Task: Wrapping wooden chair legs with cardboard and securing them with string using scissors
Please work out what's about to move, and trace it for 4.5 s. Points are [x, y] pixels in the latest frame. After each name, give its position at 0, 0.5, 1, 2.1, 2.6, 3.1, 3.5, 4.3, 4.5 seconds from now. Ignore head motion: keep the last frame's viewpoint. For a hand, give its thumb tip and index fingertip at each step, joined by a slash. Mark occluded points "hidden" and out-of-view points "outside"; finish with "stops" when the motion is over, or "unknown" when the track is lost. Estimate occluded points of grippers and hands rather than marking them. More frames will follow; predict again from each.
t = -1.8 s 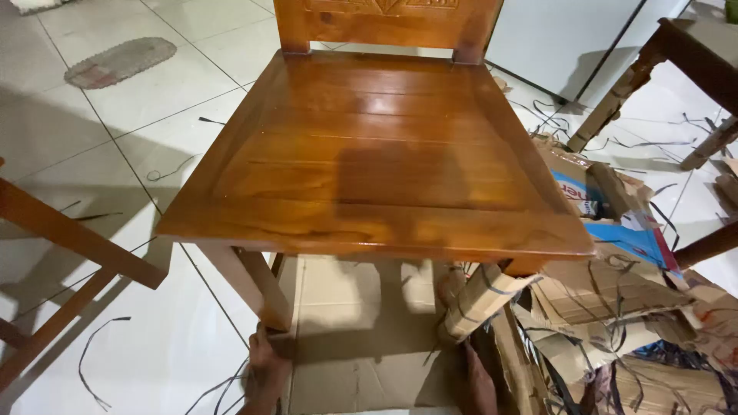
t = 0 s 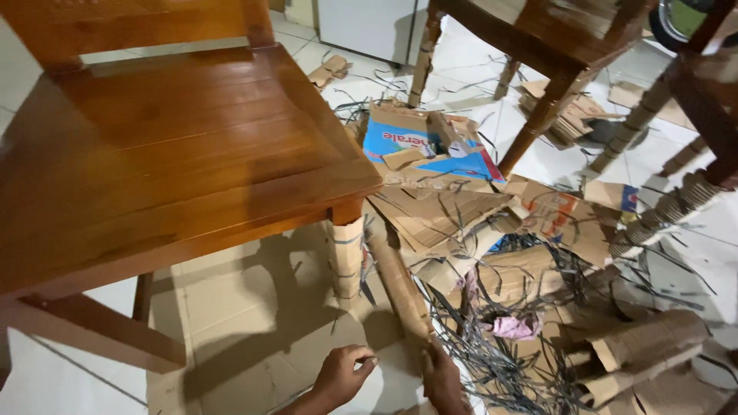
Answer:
curled brown cardboard piece: [400, 290] [365, 340] [309, 353] [114, 373] [106, 355] [129, 324] [116, 319] stops
left hand: [375, 361]/[375, 365] [348, 334]/[360, 346] [279, 351]/[288, 354] [111, 404]/[75, 373] [86, 382]/[67, 353] [132, 348]/[100, 298] [58, 308]/[103, 300] [137, 312]/[98, 299] [139, 318]/[114, 288]

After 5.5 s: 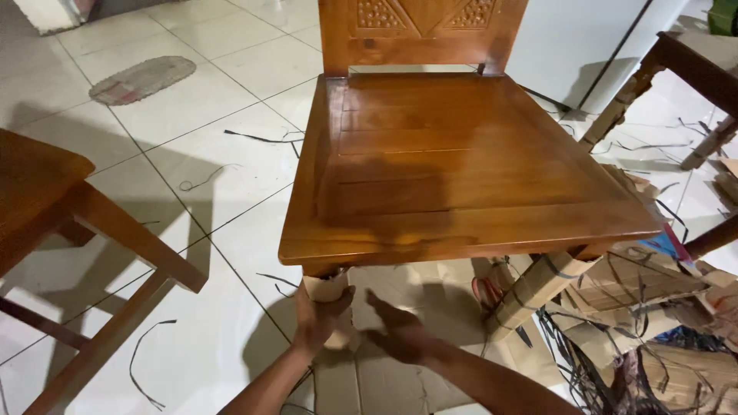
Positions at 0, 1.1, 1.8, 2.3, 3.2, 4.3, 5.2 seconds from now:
carved wooden chair: [438, 150] [431, 159] [376, 154] [379, 139] [391, 145] stops
curled brown cardboard piece: [330, 302] [330, 323] [308, 327] [330, 310] [353, 313] [353, 320] [352, 324]
black plastic string: outside outside outside outside outside outside [296, 408]
left hand: [351, 287]/[341, 268] [355, 313]/[335, 297] [327, 304]/[296, 291] [348, 294]/[321, 285] [378, 301]/[339, 293] [375, 308]/[344, 276] [369, 333]/[311, 292]
right hand: [364, 333]/[368, 291] [514, 308]/[539, 314] [474, 267]/[493, 272] [472, 248]/[496, 247] [336, 352]/[345, 308] [385, 381]/[379, 369] [406, 402]/[415, 400]

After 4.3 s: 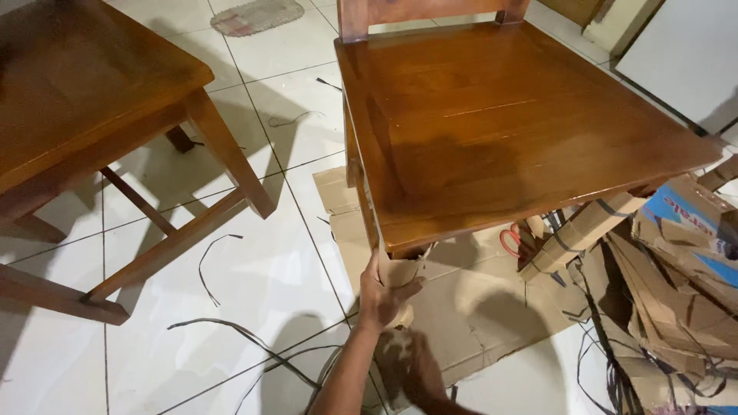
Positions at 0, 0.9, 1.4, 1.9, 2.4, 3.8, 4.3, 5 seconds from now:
black plastic string: [259, 344] [327, 349] [455, 347] [475, 318] [465, 299] [487, 294] [502, 301] [503, 290]
left hand: [425, 277]/[401, 239] [410, 300]/[364, 245] [438, 341]/[439, 342] [392, 312]/[398, 325] [418, 326]/[419, 332] [426, 263]/[386, 240] [419, 264]/[385, 239] [410, 271]/[373, 246]
right hand: [408, 352]/[406, 340] [425, 377]/[434, 379] [454, 330]/[455, 332] [546, 295]/[554, 295] [431, 335]/[429, 305] [452, 315]/[441, 308] [394, 282]/[417, 265] [380, 275]/[385, 252]

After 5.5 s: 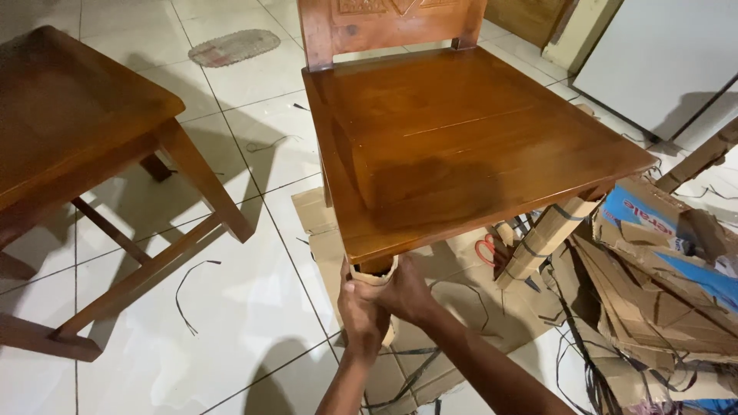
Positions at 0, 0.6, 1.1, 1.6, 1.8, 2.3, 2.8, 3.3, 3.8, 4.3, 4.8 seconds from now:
black plastic string: [467, 289] [464, 292] [462, 290] [460, 289] [457, 289] [458, 289] [437, 293] [408, 284] [454, 287] [449, 284] [461, 285]
left hand: [352, 282]/[350, 249] [390, 281]/[361, 249] [394, 282]/[368, 258] [394, 280]/[370, 257] [349, 252]/[387, 248] [345, 257]/[374, 279] [397, 280]/[372, 249] [406, 280]/[371, 244] [349, 250]/[387, 249] [387, 283]/[402, 266] [390, 284]/[347, 253]
right hand: [349, 287]/[352, 266] [350, 290]/[352, 261] [350, 287]/[356, 271] [353, 283]/[355, 256] [355, 282]/[357, 267] [355, 288]/[394, 283] [442, 251]/[423, 266] [404, 285]/[407, 260] [348, 288]/[353, 252] [361, 285]/[364, 269] [373, 291]/[387, 282]

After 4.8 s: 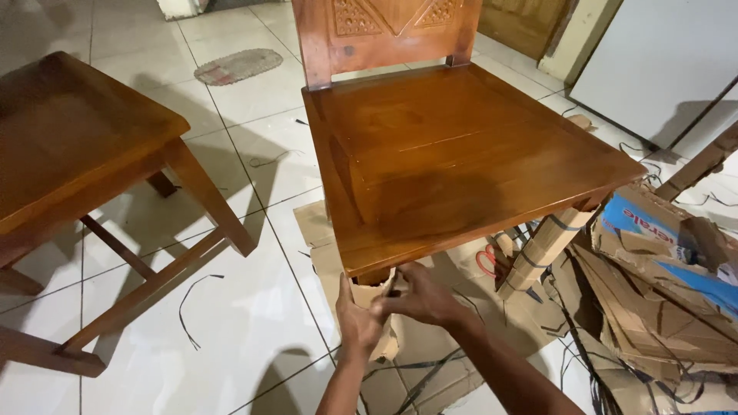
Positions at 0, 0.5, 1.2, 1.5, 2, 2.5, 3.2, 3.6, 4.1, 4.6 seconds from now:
black plastic string: [461, 299] [401, 292] [341, 291] [439, 303] [367, 308] [368, 307] [372, 305] [384, 311] [395, 305] [398, 302]
left hand: [391, 298]/[348, 267] [402, 286]/[372, 258] [386, 289]/[356, 268] [354, 302]/[346, 271] [393, 290]/[357, 267] [386, 291]/[347, 274] [375, 312]/[373, 301] [377, 311]/[379, 304] [405, 318]/[403, 313] [404, 312]/[404, 299]
right hand: [373, 305]/[387, 296] [405, 265]/[389, 253] [383, 309]/[397, 287] [361, 321]/[363, 323] [369, 324]/[378, 333] [375, 319]/[363, 311] [378, 297]/[388, 339] [397, 322]/[399, 292] [403, 296]/[397, 293] [406, 314]/[404, 303]

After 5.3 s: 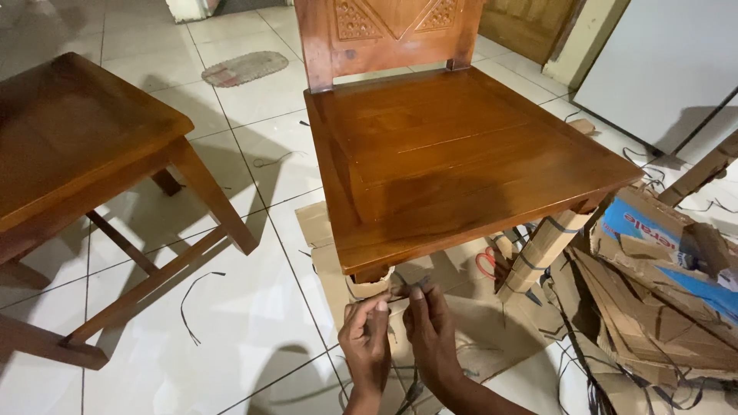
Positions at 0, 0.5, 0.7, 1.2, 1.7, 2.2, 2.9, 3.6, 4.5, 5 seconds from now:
black plastic string: [399, 295] [396, 297] [396, 297] [392, 299] [380, 303] [363, 304] [359, 291] [354, 297] stops
left hand: [382, 306]/[388, 296] [377, 305]/[389, 298] [376, 302]/[390, 294] [381, 299]/[391, 287] [384, 310]/[385, 295] [353, 300]/[358, 299] [333, 276]/[339, 277] [333, 275]/[340, 276] [359, 303]/[355, 300] [351, 303]/[353, 306]
right hand: [415, 290]/[405, 300] [404, 297]/[396, 315] [403, 300]/[389, 315] [396, 302]/[402, 304] [390, 305]/[390, 317] [371, 316]/[364, 317] [374, 311]/[373, 309] [370, 318]/[364, 314] [358, 309]/[366, 297] [371, 299]/[357, 308]

